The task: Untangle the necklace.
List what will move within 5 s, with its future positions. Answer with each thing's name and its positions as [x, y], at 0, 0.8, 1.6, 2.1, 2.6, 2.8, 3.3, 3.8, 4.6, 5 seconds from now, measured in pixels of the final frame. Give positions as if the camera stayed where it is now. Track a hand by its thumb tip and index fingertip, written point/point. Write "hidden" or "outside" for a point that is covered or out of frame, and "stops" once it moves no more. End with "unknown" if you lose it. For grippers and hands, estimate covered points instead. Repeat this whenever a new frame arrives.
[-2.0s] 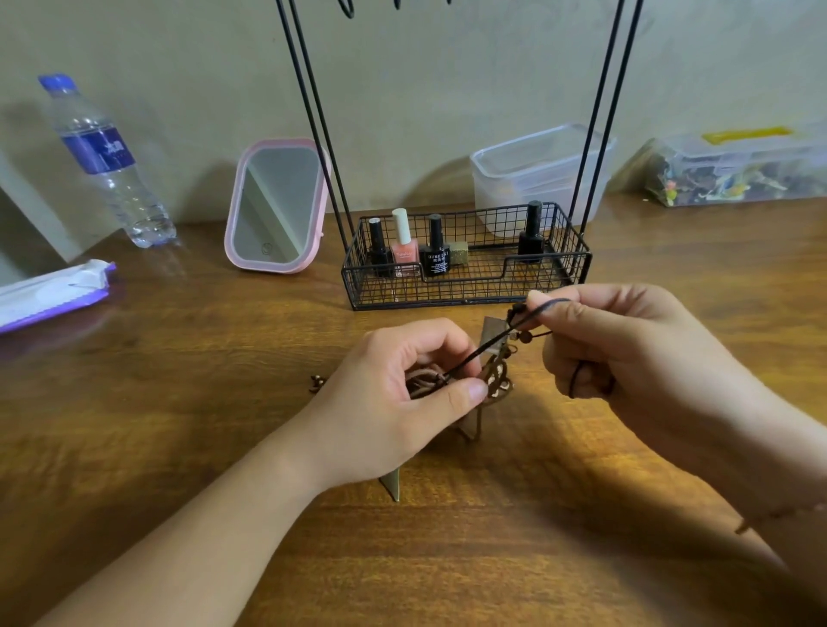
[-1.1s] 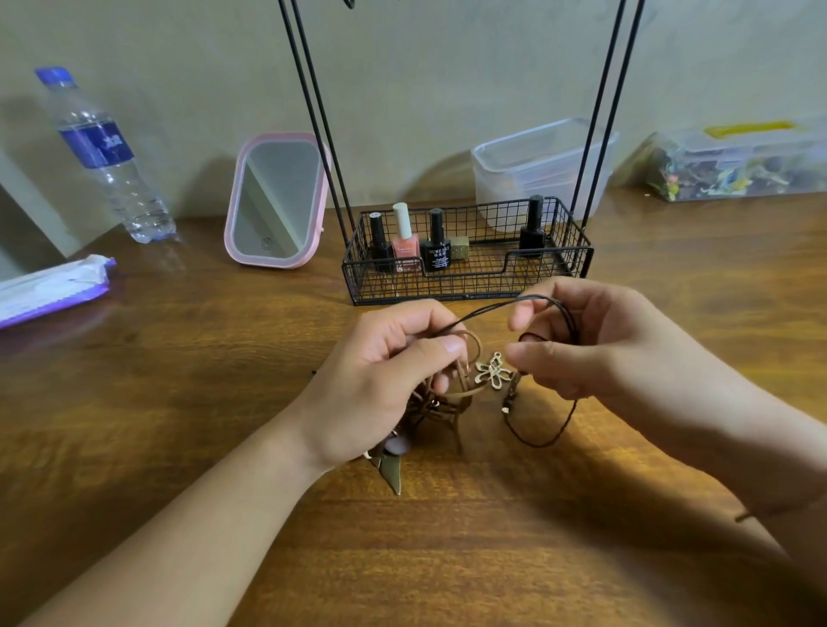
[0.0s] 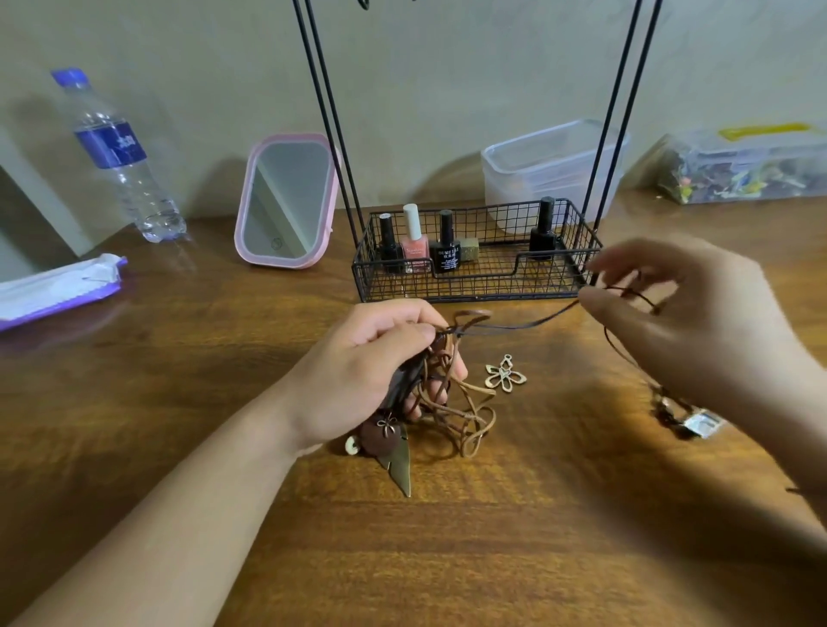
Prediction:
tangled brown cord necklaces with disc and leaf pendants: [424, 398] [437, 401] [424, 406] hidden hidden hidden [373, 391] [356, 371] [406, 447] [428, 439]
black beaded necklace with square silver pendant: [672, 394] [562, 370] [541, 356] hidden hidden hidden [555, 359] [555, 359] [555, 359] [520, 363]
thin black necklace cord: hidden hidden hidden hidden hidden hidden hidden hidden [404, 352] [420, 364]
left hand: [434, 325]/[460, 363] [448, 328]/[474, 366] [438, 331]/[451, 345] unknown
right hand: [579, 284]/[586, 285] [494, 367]/[498, 345] [590, 287]/[598, 301] unknown

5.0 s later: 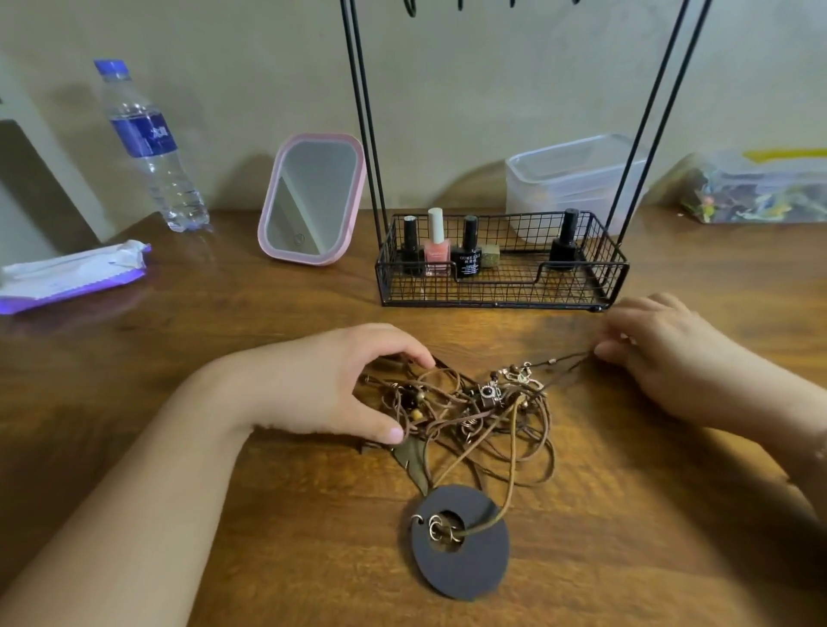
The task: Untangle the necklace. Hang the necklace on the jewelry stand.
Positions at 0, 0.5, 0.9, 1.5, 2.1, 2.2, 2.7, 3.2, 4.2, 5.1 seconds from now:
tangled brown cord necklaces with disc and leaf pendants: [463, 437] [486, 427] stops
black beaded necklace with square silver pendant: [543, 371] [597, 390] [667, 414] stops
thin black necklace cord: [442, 366] [386, 363] [383, 341] [411, 287] [379, 286] [391, 308] [460, 337] [512, 340] [446, 335] [535, 324]
left hand: [410, 432]/[446, 362] [351, 344]/[368, 319] [341, 320]/[344, 335] [290, 215]/[302, 221] [370, 276]/[399, 274] [384, 293]/[433, 280] [398, 244]/[482, 290] [461, 282]/[516, 303] [308, 288]/[309, 253] [381, 329]/[391, 313]

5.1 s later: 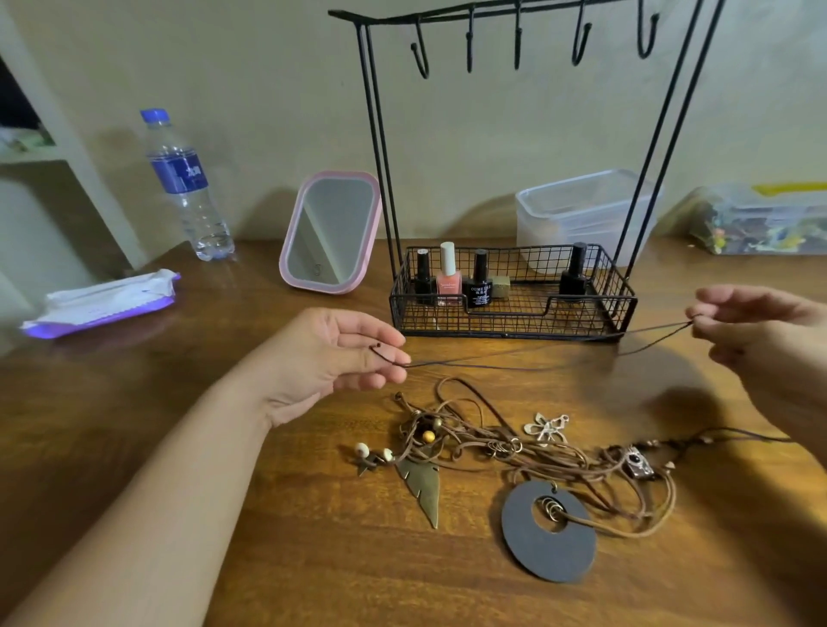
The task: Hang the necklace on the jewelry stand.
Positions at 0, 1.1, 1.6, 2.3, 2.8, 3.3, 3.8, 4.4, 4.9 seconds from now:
thin black necklace cord: [543, 357] [458, 328] [498, 403] [543, 388] [573, 330] [563, 386] [509, 394] [510, 400] [520, 385]
left hand: [394, 360]/[403, 345] [295, 281]/[290, 289] [464, 329]/[459, 313] [522, 395]/[526, 403] [400, 347]/[419, 336] [434, 352]/[431, 335] [493, 401]/[494, 362] [501, 392]/[499, 359] [517, 412]/[516, 400]
right hand: [689, 326]/[696, 300] [671, 382]/[620, 325] [570, 380]/[560, 350] [574, 368]/[568, 345] [746, 308]/[727, 293] [682, 339]/[670, 328] [508, 406]/[494, 392] [508, 407]/[505, 405] [525, 393]/[526, 404]

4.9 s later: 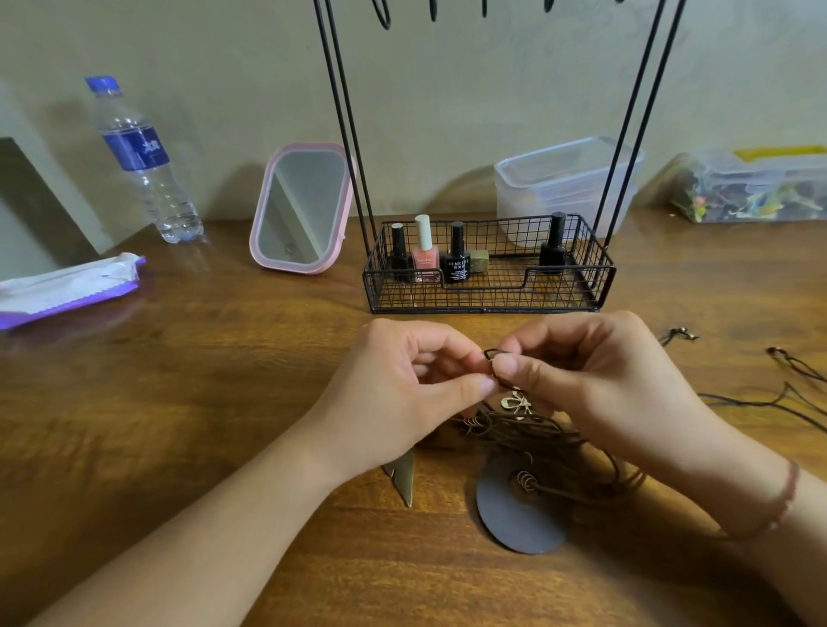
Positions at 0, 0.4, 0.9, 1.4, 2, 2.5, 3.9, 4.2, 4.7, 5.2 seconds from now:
thin black necklace cord: [494, 358] [496, 362] [578, 365] [557, 362] [546, 358] [534, 356] [623, 361] [628, 374] [597, 367] [580, 367]
silver flower pendant: [517, 403] [517, 403] [517, 403] [540, 392] [527, 406] [527, 406] [534, 378] [545, 351] [537, 322] [502, 331]
left hand: [491, 387]/[490, 374] [478, 363]/[479, 376] [520, 380]/[521, 358] [554, 390]/[545, 390] [544, 352]/[541, 359] [522, 340]/[523, 350] [542, 370]/[554, 357] [549, 357]/[536, 337] [528, 326]/[542, 307] [540, 330]/[538, 323]
right hand: [497, 366]/[499, 377] [508, 345]/[501, 355] [546, 346]/[559, 363] [555, 359]/[556, 368] [532, 358]/[538, 374] [533, 356]/[526, 364] [593, 309]/[602, 330] [581, 326]/[593, 346] [559, 344]/[555, 335] [550, 337]/[527, 328]

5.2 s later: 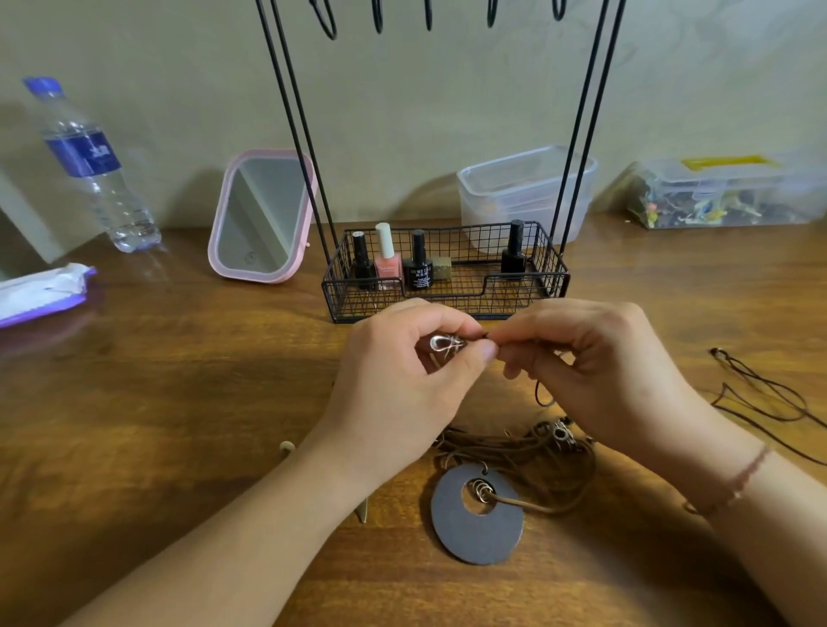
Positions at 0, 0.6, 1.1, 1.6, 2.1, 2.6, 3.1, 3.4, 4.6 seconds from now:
thin black necklace cord: [530, 375] [500, 344] [497, 336] [501, 334] [496, 339] [489, 343] stops
silver flower pendant: [450, 343] [445, 345] [448, 340] [467, 346] [464, 347] [461, 348] [464, 351] [463, 350] [470, 359]
left hand: [490, 340]/[489, 332] [481, 339]/[484, 341] [479, 340]/[488, 337] [481, 342]/[480, 307] [476, 345]/[484, 313] [466, 340]/[490, 328] [471, 347]/[492, 336] [467, 344]/[488, 332] [476, 348]/[476, 344]
right hand: [502, 346]/[479, 338] [500, 351]/[497, 320] [498, 338]/[496, 355] [505, 336]/[500, 351] [499, 344]/[494, 357] [494, 354]/[488, 353] [491, 354]/[486, 349] stops

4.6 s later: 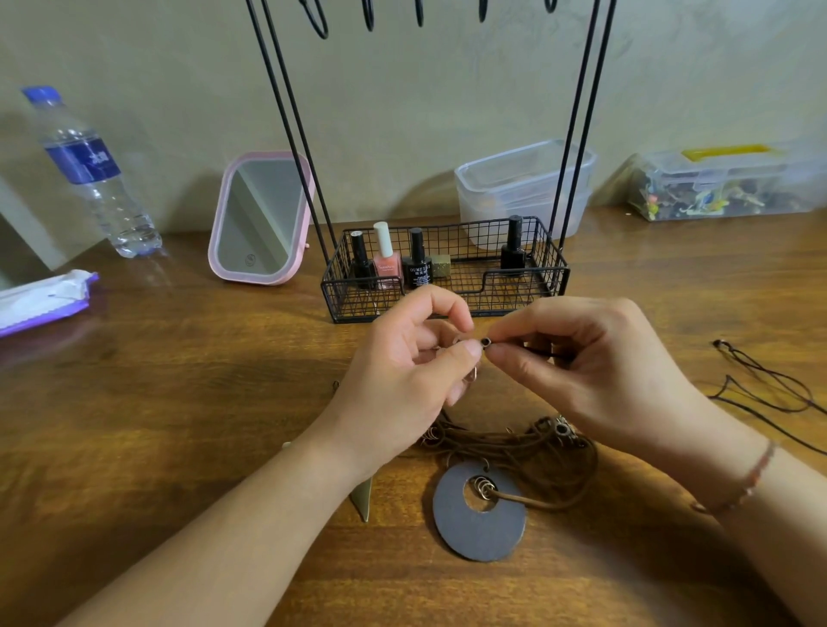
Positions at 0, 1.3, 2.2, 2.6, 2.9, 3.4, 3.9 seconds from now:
thin black necklace cord: [491, 344] [512, 369] [501, 383] [487, 359] [484, 351] [500, 357] [460, 349]
silver flower pendant: [468, 356] [480, 377] [487, 371] [490, 369] [492, 369] [488, 359] [464, 376]
left hand: [475, 345]/[475, 341] [469, 333]/[475, 345] [470, 334]/[463, 315] [465, 330]/[458, 318] [455, 327]/[467, 310] [435, 308]/[458, 300] [430, 319]/[448, 306]
right hand: [488, 354]/[480, 343] [497, 331]/[491, 362] [475, 354]/[490, 368] [494, 364]/[496, 367] [494, 363]/[499, 365] [501, 342]/[488, 344] [481, 368]/[484, 367]

